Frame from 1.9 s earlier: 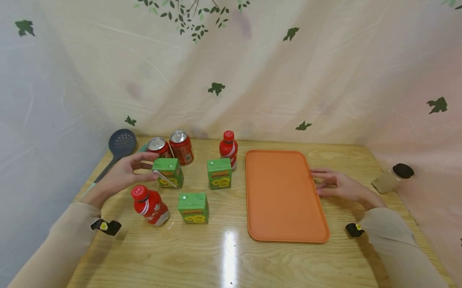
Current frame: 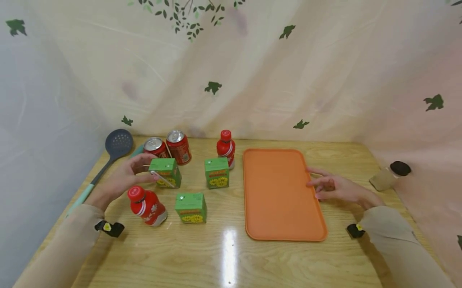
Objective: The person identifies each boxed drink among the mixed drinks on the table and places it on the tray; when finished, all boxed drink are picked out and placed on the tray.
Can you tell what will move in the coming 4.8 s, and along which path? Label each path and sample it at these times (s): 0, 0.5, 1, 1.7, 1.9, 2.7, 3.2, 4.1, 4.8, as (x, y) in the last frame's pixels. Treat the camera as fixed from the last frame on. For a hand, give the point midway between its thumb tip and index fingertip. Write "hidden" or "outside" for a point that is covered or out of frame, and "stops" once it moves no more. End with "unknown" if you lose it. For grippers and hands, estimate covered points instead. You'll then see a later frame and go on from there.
green drink carton: (165, 173) (165, 173) (166, 173) (165, 173) (162, 173) (161, 169) (161, 158) (173, 149) (194, 136)
left hand: (159, 169) (160, 171) (160, 172) (158, 172) (156, 172) (154, 166) (153, 156) (164, 145) (185, 130)

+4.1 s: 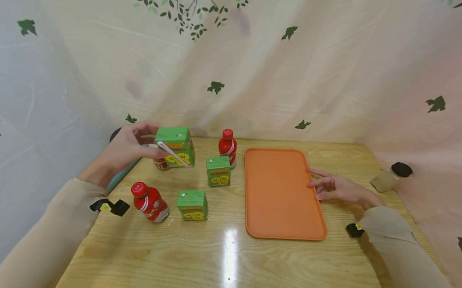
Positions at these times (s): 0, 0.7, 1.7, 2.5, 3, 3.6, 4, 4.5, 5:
green drink carton: (176, 147) (196, 135) (255, 126) (283, 140) (286, 148) (282, 151) stops
left hand: (167, 143) (188, 128) (247, 121) (278, 135) (281, 143) (279, 146) stops

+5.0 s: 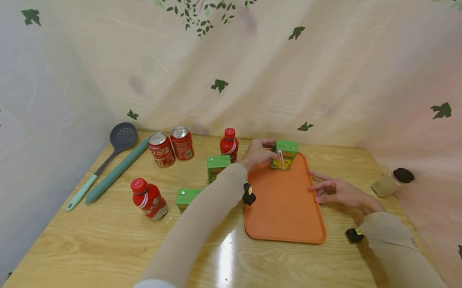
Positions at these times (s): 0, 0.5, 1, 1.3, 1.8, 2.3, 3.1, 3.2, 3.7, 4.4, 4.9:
left hand: (279, 150) (280, 148) (279, 139) (267, 139) (237, 143) (227, 149) (222, 164) (221, 164) (221, 164) (222, 163) (230, 157)

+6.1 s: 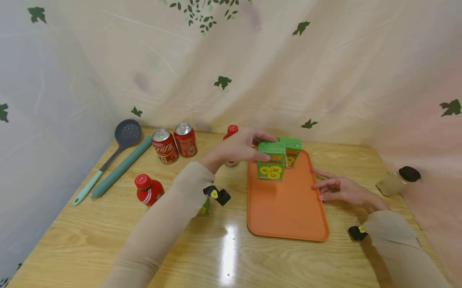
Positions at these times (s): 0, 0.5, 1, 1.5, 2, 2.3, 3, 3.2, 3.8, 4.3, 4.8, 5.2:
green drink carton: (271, 161) (282, 163) (285, 170) (286, 175) stops
left hand: (274, 149) (285, 152) (289, 161) (291, 167) (292, 170) (292, 168) (292, 168) (292, 168) (286, 161) (245, 154) (207, 175) (202, 187)

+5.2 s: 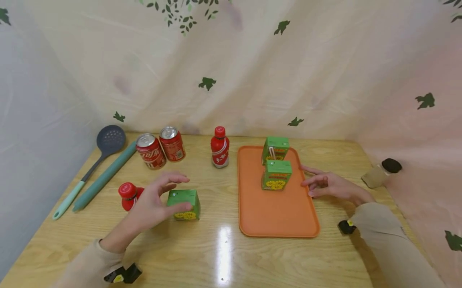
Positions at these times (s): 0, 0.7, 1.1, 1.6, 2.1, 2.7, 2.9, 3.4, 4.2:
green drink carton: (185, 205) (185, 205) (185, 205) (186, 204) (195, 204) (217, 191) (225, 190) (239, 183) (266, 189)
left hand: (190, 192) (183, 200) (184, 200) (187, 199) (197, 197) (220, 184) (229, 182) (243, 175) (271, 182)

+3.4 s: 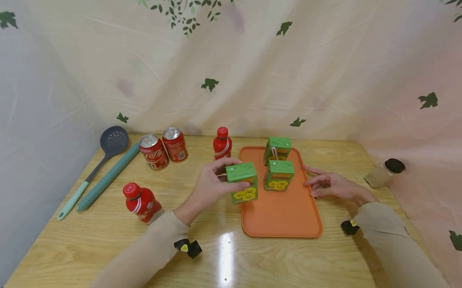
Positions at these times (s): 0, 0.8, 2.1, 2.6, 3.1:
green drink carton: (243, 183) (269, 189) (280, 200) stops
left hand: (246, 175) (274, 182) (285, 194) (281, 193) (276, 193)

